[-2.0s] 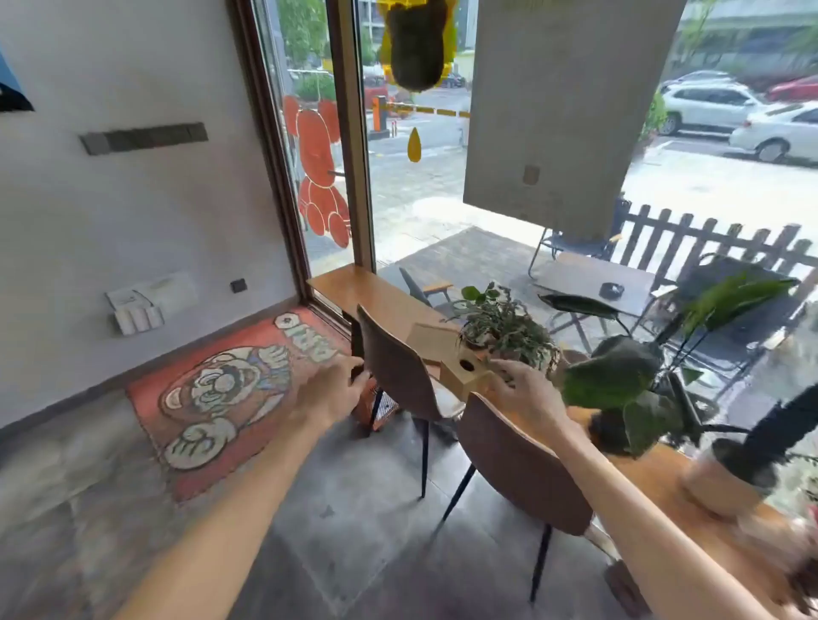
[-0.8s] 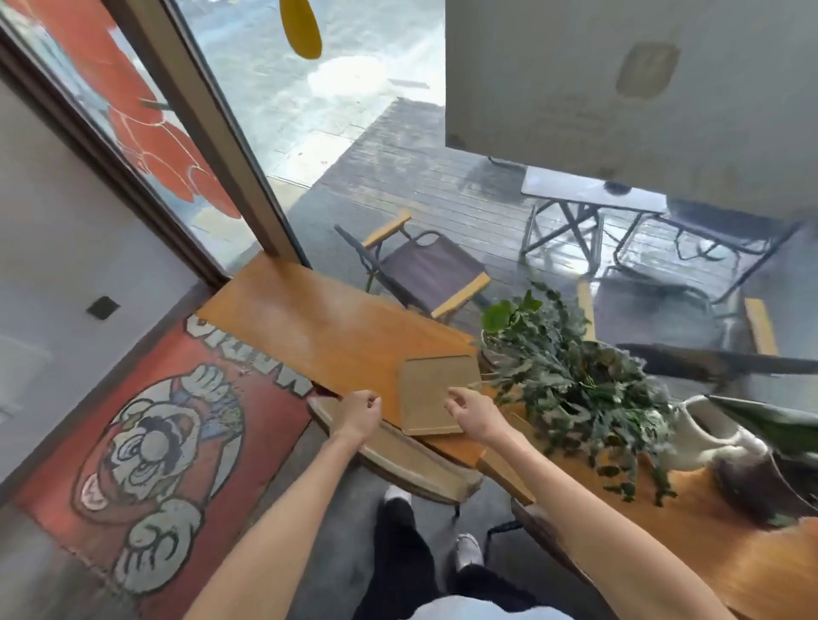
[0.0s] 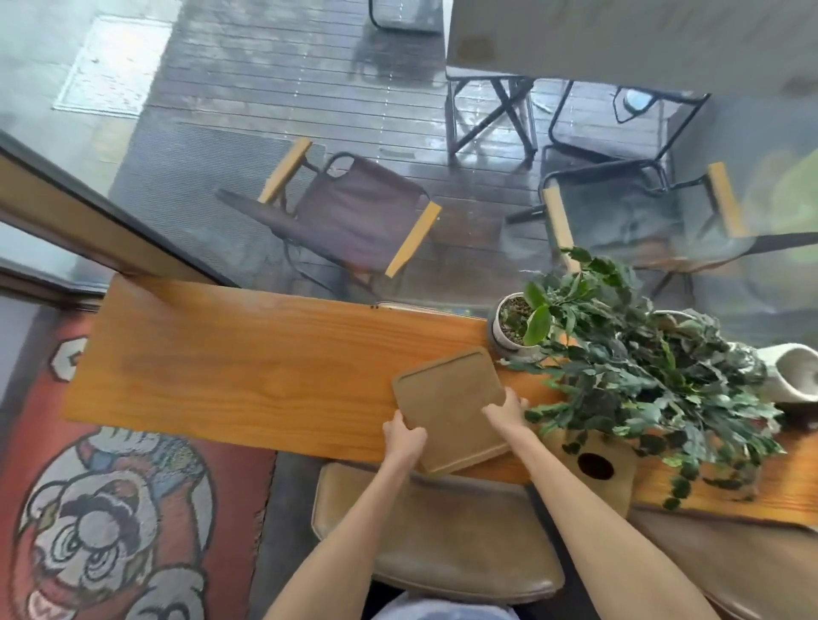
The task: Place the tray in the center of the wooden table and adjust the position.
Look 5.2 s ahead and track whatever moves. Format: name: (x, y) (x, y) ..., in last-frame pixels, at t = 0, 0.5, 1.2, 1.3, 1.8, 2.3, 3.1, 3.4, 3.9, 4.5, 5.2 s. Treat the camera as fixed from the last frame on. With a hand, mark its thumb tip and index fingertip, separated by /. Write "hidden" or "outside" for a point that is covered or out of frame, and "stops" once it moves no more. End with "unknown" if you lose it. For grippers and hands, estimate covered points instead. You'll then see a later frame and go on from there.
square wooden tray: (454, 410) (414, 411) (332, 439) (298, 429) (221, 355) (227, 339) (227, 343) (224, 342) (220, 339) stops
left hand: (417, 430)/(402, 412) (366, 419)/(354, 380) (264, 479)/(252, 432) (228, 467)/(222, 425) (158, 372)/(170, 339) (170, 353)/(177, 321) (178, 385)/(181, 353) (175, 382)/(177, 351) (174, 381)/(174, 349) stops
right hand: (487, 411)/(508, 390) (461, 442)/(475, 409) (394, 456)/(408, 412) (355, 445)/(374, 402) (256, 370)/(280, 349) (259, 357)/(283, 339) (239, 396)/(269, 356) (239, 395)/(272, 358) (243, 391)/(269, 358) stops

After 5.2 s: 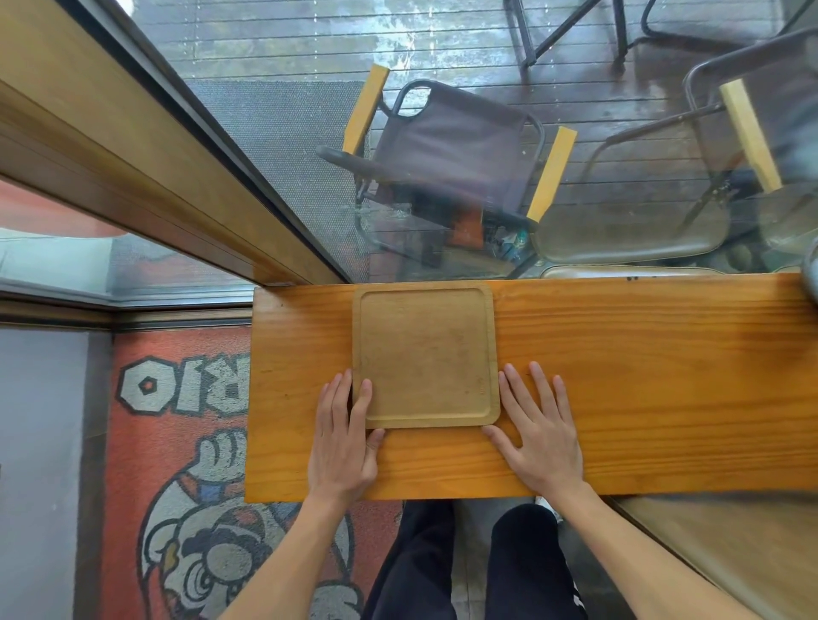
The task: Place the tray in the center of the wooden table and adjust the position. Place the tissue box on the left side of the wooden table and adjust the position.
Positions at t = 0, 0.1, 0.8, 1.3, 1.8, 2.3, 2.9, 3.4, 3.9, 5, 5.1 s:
wooden tissue box: outside outside outside outside outside outside outside (537, 381) (306, 368) (302, 320) (303, 321)
left hand: (378, 424)/(364, 382) (378, 424)/(364, 382) (380, 425)/(364, 382) (381, 432)/(362, 382) (582, 419)/(538, 369) outside outside (589, 478)/(547, 432) (264, 439)/(258, 399) (238, 348)/(244, 313) (239, 348)/(244, 313)
right hand: (489, 423)/(505, 373) (488, 423)/(504, 374) (487, 422)/(505, 373) (489, 424)/(502, 375) (719, 400)/(692, 417) outside outside (668, 439)/(630, 343) (341, 432)/(347, 343) (292, 355)/(332, 298) (292, 355)/(332, 298)

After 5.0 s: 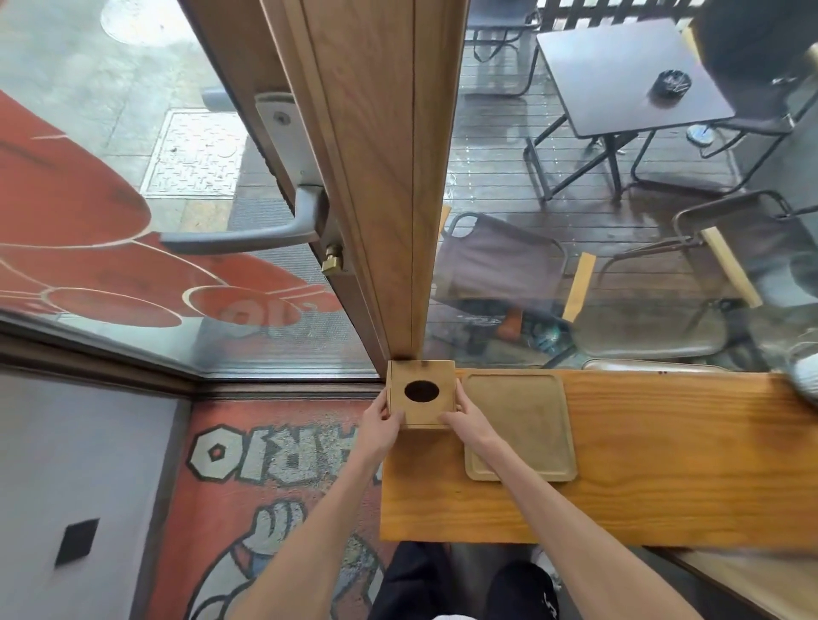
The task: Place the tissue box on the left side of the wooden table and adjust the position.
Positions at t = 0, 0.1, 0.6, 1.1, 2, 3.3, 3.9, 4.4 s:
right hand: (437, 417)/(456, 378) (437, 417)/(456, 378) (437, 413)/(457, 376) (434, 412)/(455, 376) (538, 417)/(562, 404) (443, 397)/(464, 379) (442, 416)/(458, 382) (442, 418)/(457, 383)

